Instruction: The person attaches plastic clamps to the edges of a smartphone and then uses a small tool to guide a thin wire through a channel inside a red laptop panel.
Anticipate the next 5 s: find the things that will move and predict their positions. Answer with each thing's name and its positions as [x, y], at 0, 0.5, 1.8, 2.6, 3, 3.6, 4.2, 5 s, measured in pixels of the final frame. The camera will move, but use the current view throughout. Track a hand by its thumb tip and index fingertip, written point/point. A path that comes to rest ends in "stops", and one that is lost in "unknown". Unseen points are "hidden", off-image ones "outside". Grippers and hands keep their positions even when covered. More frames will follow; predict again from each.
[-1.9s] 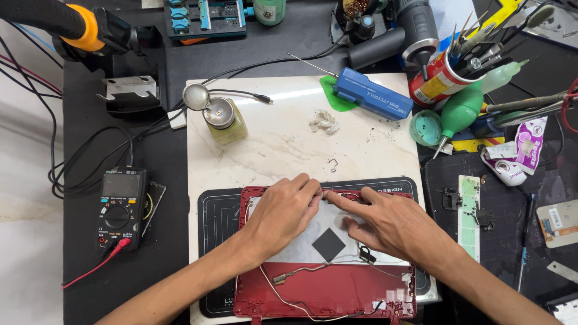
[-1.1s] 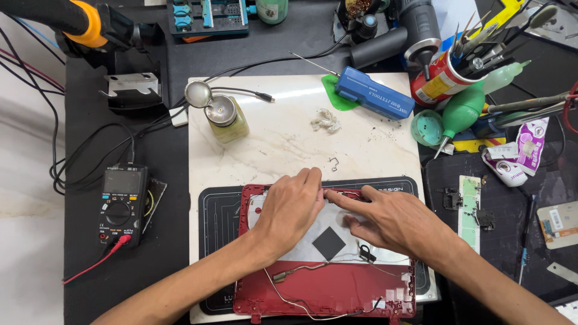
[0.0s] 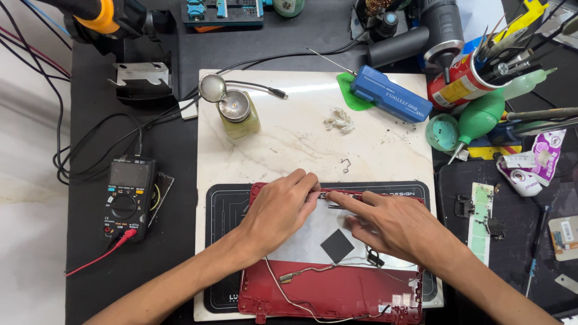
slim metal precision tool: [354, 209] [354, 210] [357, 159] [352, 159] [353, 161] stops
thin white wire: [272, 273] [273, 273] [270, 273] [268, 274] [268, 275] [270, 276] [260, 278] [258, 280]
left hand: [315, 197]/[312, 189] [316, 195]/[313, 188] [293, 209]/[304, 188] [295, 208]/[304, 188] [295, 204]/[301, 187] [293, 208]/[304, 191] [288, 218]/[302, 195] [275, 215]/[290, 195]
right hand: [351, 227]/[326, 189] [350, 226]/[327, 188] [352, 170]/[349, 158] [345, 168]/[344, 158] [343, 171]/[345, 161] [343, 175]/[345, 165] stops

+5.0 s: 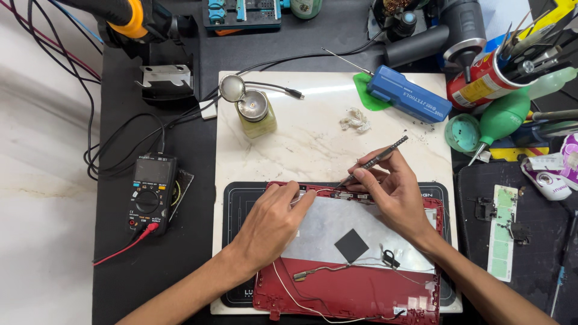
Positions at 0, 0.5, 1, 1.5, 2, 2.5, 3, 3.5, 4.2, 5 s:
slim metal precision tool: [372, 162] [374, 162] [382, 170] [336, 217] [333, 222] [340, 226] [341, 222] [340, 220] [335, 218] [334, 220]
thin white wire: [277, 273] [277, 273] [278, 270] [280, 270] [282, 266] [286, 266] [291, 264] [287, 266] stops
left hand: [293, 211]/[308, 191] [289, 216]/[304, 194] [281, 210]/[294, 192] [282, 209]/[294, 191] [292, 202]/[290, 198] [301, 201]/[297, 198] [308, 199]/[304, 194] [303, 210]/[301, 204] [303, 204]/[299, 197] [295, 202]/[291, 197]
right hand: [359, 174]/[360, 162] [360, 174]/[363, 163] [368, 186]/[364, 176] [334, 224]/[316, 191] [332, 227]/[315, 192] [333, 224]/[324, 190] [336, 228]/[326, 192] [334, 225]/[325, 192] [335, 225]/[314, 194] [334, 226]/[313, 195]

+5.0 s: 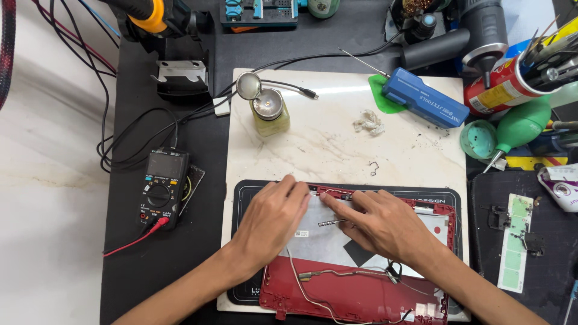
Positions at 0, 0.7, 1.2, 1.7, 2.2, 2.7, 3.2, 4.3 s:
red laptop lid panel: [358, 255] [354, 255] [367, 257] [363, 250] [344, 239] [346, 245] [344, 242] [340, 242]
slim metal precision tool: [343, 220] [352, 218] [398, 215] [414, 212] [448, 213] [466, 177] [452, 180] [456, 184]
thin white wire: [293, 265] [288, 261] [306, 250] [305, 236] [303, 195] [324, 233] [322, 239] [320, 237]
left hand: [306, 200]/[302, 195] [277, 206]/[271, 194] [308, 203]/[313, 172] [324, 173]/[345, 149] [365, 166]/[398, 152] [398, 190]/[407, 174] [389, 189]/[402, 174] [403, 179]/[396, 174]
right hand: [344, 225]/[323, 194] [349, 223]/[337, 187] [385, 221]/[398, 200] [398, 216]/[416, 212] [434, 218]/[431, 208] [467, 184]/[471, 168] [442, 185]/[447, 174] [441, 186]/[447, 177]

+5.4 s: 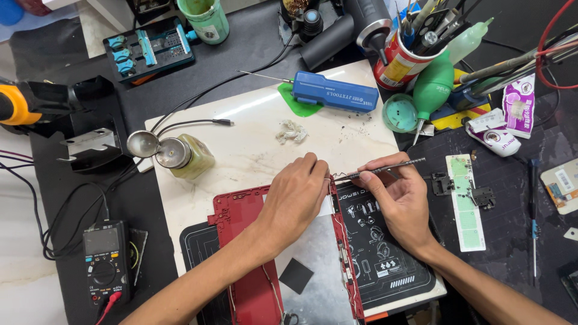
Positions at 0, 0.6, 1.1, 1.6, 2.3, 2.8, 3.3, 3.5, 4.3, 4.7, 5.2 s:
right hand: [365, 177]/[369, 167] [366, 176]/[369, 166] [366, 176]/[370, 167] [368, 176]/[372, 167] [360, 188]/[365, 178] [360, 185]/[365, 177] [364, 183]/[367, 174] [367, 180]/[370, 172] [367, 180]/[371, 172] [364, 185]/[370, 176] [361, 188]/[366, 179]

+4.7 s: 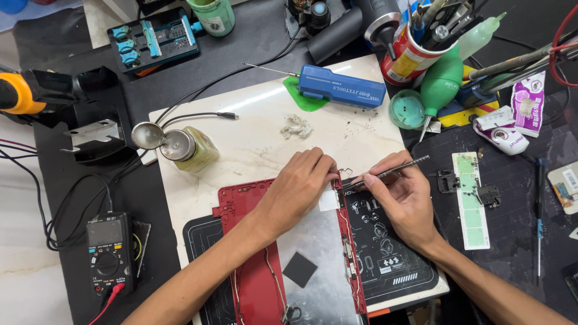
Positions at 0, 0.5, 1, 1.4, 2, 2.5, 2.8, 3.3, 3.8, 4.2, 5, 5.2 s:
right hand: [369, 180]/[375, 171] [366, 183]/[371, 174] [373, 174]/[378, 167] [374, 173]/[380, 165] [370, 178]/[376, 167] [368, 178]/[374, 167] [370, 178]/[376, 168] [372, 177]/[379, 167] [371, 179]/[378, 169] [372, 174]/[377, 167] [374, 171]/[379, 163] [377, 171]/[383, 162]

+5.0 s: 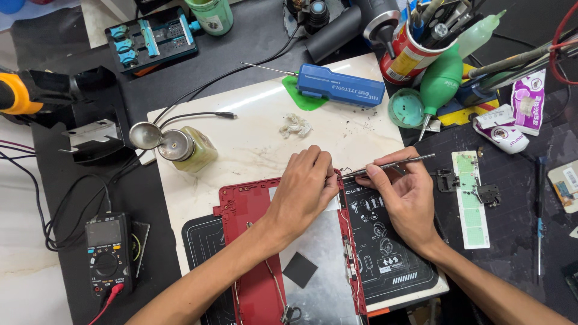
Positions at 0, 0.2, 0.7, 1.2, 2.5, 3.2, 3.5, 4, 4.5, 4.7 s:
slim metal precision tool: [387, 166] [390, 165] [388, 168] [384, 172] [378, 191] [379, 186] [389, 178] [364, 200] [359, 203] [358, 203]
right hand: [373, 170]/[377, 162] [376, 171]/[382, 162] [372, 175]/[379, 164] [369, 177]/[375, 168] [358, 192]/[363, 186] [362, 187]/[366, 180] [371, 182]/[378, 171] [361, 201]/[348, 176] [350, 202]/[341, 176] [349, 204]/[339, 176]

